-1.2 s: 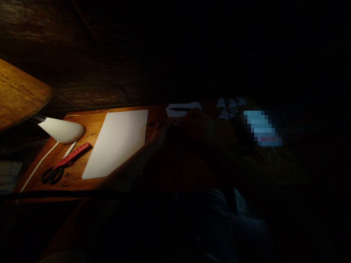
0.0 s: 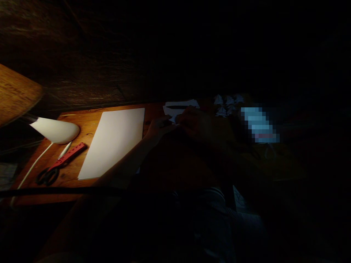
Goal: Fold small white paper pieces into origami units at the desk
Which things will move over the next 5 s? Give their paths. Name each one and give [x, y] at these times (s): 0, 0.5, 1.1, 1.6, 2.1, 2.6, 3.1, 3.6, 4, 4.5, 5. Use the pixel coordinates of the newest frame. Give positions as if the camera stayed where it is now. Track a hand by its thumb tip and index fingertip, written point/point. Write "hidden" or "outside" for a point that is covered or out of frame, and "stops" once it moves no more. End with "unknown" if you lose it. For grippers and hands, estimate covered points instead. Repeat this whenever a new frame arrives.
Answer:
left hand: [177, 126]/[174, 123] [177, 122]/[174, 123] [177, 124]/[176, 123] [176, 124]/[175, 122] [176, 123]/[174, 124] [176, 122]/[174, 121] [176, 122]/[175, 122] [179, 123]/[176, 124] [178, 122]/[176, 124] [171, 118]/[173, 124] [177, 125]/[173, 125]

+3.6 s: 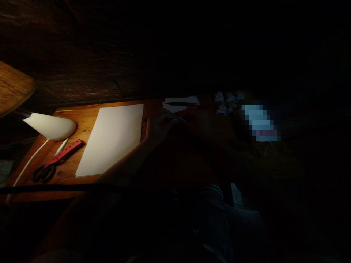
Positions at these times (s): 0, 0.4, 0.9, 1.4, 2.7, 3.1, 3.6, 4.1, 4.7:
left hand: [178, 120]/[175, 121] [177, 119]/[176, 121] [170, 114]/[173, 121] [177, 122]/[173, 122] [179, 122]/[176, 120] [178, 121]/[175, 123] [176, 121]/[174, 123] [176, 125]/[171, 127] [176, 120]/[172, 121]

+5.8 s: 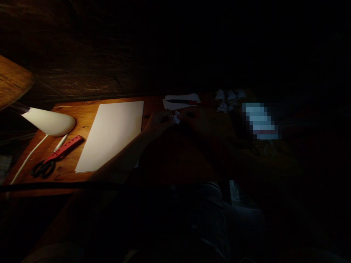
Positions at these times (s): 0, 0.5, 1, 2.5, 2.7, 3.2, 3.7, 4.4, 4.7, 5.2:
right hand: [175, 114]/[181, 120] [176, 112]/[183, 119] [176, 113]/[181, 120] [172, 120]/[178, 122] [172, 120]/[178, 122] [172, 118]/[176, 121] [171, 118]/[176, 123] [175, 118]/[179, 124] stops

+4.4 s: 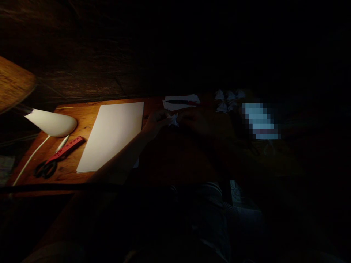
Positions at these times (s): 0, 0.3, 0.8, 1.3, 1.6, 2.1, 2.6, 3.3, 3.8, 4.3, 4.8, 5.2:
left hand: [174, 119]/[167, 122] [176, 121]/[166, 122] [174, 120]/[166, 120] [173, 114]/[168, 114] [174, 118]/[169, 113] [174, 119]/[170, 114] [176, 122]/[172, 117] [177, 123]/[174, 116] [166, 114]/[167, 117] [170, 121]/[171, 117] [166, 120]/[169, 121] [169, 122]/[170, 120]
right hand: [175, 118]/[179, 124] [174, 122]/[177, 124] [173, 121]/[176, 123] [178, 116]/[175, 116] [175, 113]/[177, 119] [174, 115]/[180, 120] [177, 113]/[180, 118] [178, 112]/[181, 118] [186, 113]/[184, 113] [185, 116]/[181, 117] [178, 126]/[178, 118] [181, 123]/[178, 118]

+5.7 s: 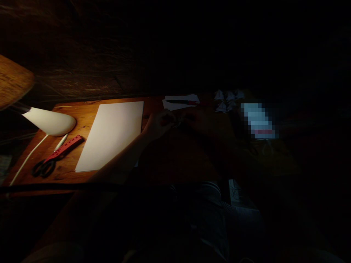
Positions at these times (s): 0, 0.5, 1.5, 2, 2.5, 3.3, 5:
right hand: [182, 120]/[178, 121] [183, 128]/[174, 120] [176, 118]/[178, 119] [174, 116]/[178, 121] [176, 116]/[182, 119] [178, 111]/[180, 115] unknown

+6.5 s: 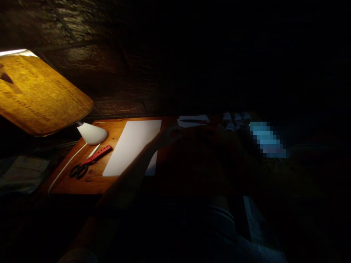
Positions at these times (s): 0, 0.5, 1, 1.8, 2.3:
left hand: [181, 136]/[183, 134] [136, 163]/[144, 134] [139, 163]/[143, 141] [142, 160]/[142, 144] [139, 161]/[146, 144]

